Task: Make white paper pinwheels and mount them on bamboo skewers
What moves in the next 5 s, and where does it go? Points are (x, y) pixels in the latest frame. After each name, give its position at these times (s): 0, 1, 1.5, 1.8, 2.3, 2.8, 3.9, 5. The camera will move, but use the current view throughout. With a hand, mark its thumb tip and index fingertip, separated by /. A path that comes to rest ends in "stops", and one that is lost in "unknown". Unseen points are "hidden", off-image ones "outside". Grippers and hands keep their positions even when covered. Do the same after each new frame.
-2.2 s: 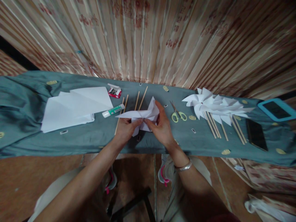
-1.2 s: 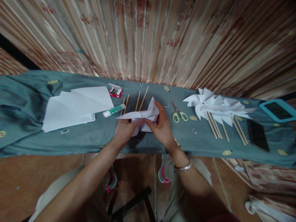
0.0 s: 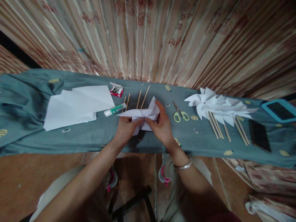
white paper pinwheel: (144, 117) (144, 117) (144, 116) (144, 116) (145, 118) (148, 121) (177, 125) (187, 123)
bamboo skewer: (138, 103) (138, 103) (138, 103) (138, 103) (138, 103) (138, 103) (138, 104) (156, 119)
left hand: (144, 118)/(144, 115) (145, 119)/(143, 115) (146, 119)/(144, 116) (145, 118)/(144, 116) (144, 121)/(145, 117) (150, 126)/(148, 120) (135, 116)/(141, 116) (138, 115)/(142, 114)
right hand: (145, 118)/(156, 101) (146, 117)/(155, 101) (148, 117)/(157, 100) (146, 118)/(159, 100) (145, 121)/(145, 118) (149, 122)/(149, 120) (176, 124)/(177, 121) (186, 122)/(187, 115)

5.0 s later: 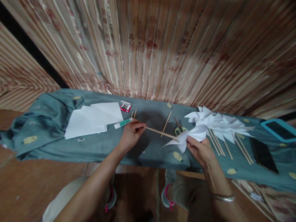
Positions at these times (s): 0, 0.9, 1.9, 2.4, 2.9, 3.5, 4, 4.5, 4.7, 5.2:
white paper pinwheel: (186, 138) (180, 146) (181, 145) (169, 163) (164, 167) stops
bamboo skewer: (160, 133) (129, 147) (150, 172) (140, 158) (144, 158) (149, 158) (151, 157) (154, 155) stops
left hand: (144, 129)/(147, 128) (153, 143)/(157, 142) (147, 169)/(156, 143) (148, 150)/(151, 144) (153, 154)/(158, 155) (154, 155)/(158, 156) (155, 156)/(158, 158) (154, 157)/(159, 159) stops
right hand: (185, 137)/(186, 131) (180, 146)/(179, 142) (178, 146)/(178, 142) (173, 158)/(169, 155) (167, 159)/(165, 157) (166, 157)/(165, 155) (168, 158)/(165, 156) (170, 159)/(168, 156) stops

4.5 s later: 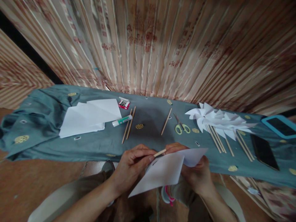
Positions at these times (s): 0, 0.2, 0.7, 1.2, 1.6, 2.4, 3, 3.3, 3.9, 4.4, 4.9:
white paper pinwheel: (166, 166) (166, 166) (166, 166) (166, 167) (166, 167) (166, 168) (163, 172) (164, 174) (164, 183) (161, 184) (161, 184)
bamboo skewer: (155, 155) (155, 156) (155, 157) (155, 156) (155, 157) (155, 156) (155, 160) (154, 160) (155, 164) (155, 165) (155, 166)
left hand: (155, 157)/(160, 158) (155, 157)/(160, 158) (156, 158)/(160, 158) (154, 157)/(160, 157) (155, 158)/(161, 157) (155, 159)/(160, 159) (157, 162)/(161, 164) (154, 162)/(161, 164) (153, 164)/(163, 166) (152, 168)/(162, 167) (153, 171)/(162, 167)
right hand: (171, 159)/(169, 156) (172, 158)/(170, 156) (172, 160)/(170, 156) (172, 159)/(170, 156) (171, 161)/(169, 157) (172, 163)/(168, 158) (169, 165)/(165, 163) (170, 167)/(166, 160) (169, 170)/(160, 160) (173, 175)/(163, 161) (172, 177)/(163, 160)

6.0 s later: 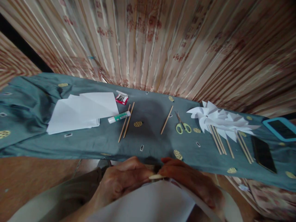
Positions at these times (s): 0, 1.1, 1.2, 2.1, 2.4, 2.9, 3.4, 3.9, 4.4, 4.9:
white paper pinwheel: (160, 200) (159, 189) (159, 184) (162, 145) (162, 146) (162, 148) (163, 147) (165, 142) (159, 129) (154, 110)
bamboo skewer: (152, 177) (154, 168) (154, 167) (149, 159) (147, 161) (145, 166) (143, 171) (143, 173) (141, 160) (141, 147)
left hand: (152, 186)/(160, 184) (140, 172)/(146, 177) unknown
right hand: (171, 189)/(160, 175) (167, 186)/(159, 169) (169, 184)/(159, 167) (163, 149)/(161, 143) (163, 149)/(161, 143) (162, 149)/(162, 145) (164, 150)/(163, 145) (166, 146)/(164, 140) (175, 136)/(172, 126) (151, 155)/(148, 153)

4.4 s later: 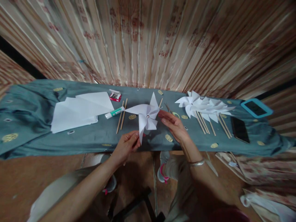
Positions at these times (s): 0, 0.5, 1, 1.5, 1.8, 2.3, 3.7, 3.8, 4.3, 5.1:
white paper pinwheel: (148, 116) (143, 101) (144, 98) (150, 96) (146, 93) (161, 107) (158, 100) (159, 105) (169, 114) (164, 107)
bamboo skewer: (136, 142) (135, 132) (139, 129) (143, 124) (140, 121) (147, 131) (145, 127) (147, 130) (150, 137) (149, 130)
left hand: (143, 132)/(143, 140) (141, 119)/(144, 122) (142, 117)/(146, 118) (145, 128)/(144, 125) (141, 126)/(141, 124) (146, 137)/(148, 136) (146, 134)/(146, 133) (147, 136)/(147, 136) (148, 143)/(149, 143) (148, 138)/(149, 138)
right hand: (161, 120)/(160, 113) (144, 138)/(142, 138) (136, 143)/(137, 147) (141, 137)/(139, 140) (158, 124)/(156, 127) (177, 114)/(174, 98) (174, 117)/(167, 112) (180, 114)/(177, 100) (181, 115)/(175, 101) (200, 120)/(192, 107)

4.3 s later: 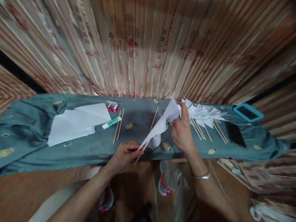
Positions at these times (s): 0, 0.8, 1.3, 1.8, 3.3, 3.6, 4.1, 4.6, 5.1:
white paper pinwheel: (163, 123) (158, 116) (170, 135) (173, 130) (150, 112) (154, 115) (152, 113) (158, 124) (157, 121)
bamboo skewer: (146, 146) (145, 139) (151, 150) (150, 151) (142, 141) (143, 143) (142, 142) (145, 146) (145, 144)
left hand: (144, 153)/(145, 152) (144, 147)/(145, 147) (147, 157)/(149, 158) (148, 159)/(150, 159) (144, 144)/(145, 143) (145, 147)/(145, 146) (144, 145)/(144, 144) (145, 151)/(145, 153) (143, 150)/(146, 149)
right hand: (175, 123)/(167, 111) (189, 128)/(181, 116) (188, 124)/(181, 107) (179, 128)/(170, 115) (160, 136)/(156, 134) (170, 127)/(168, 114) (159, 147)/(147, 146) (185, 126)/(175, 110) (180, 129)/(170, 130)

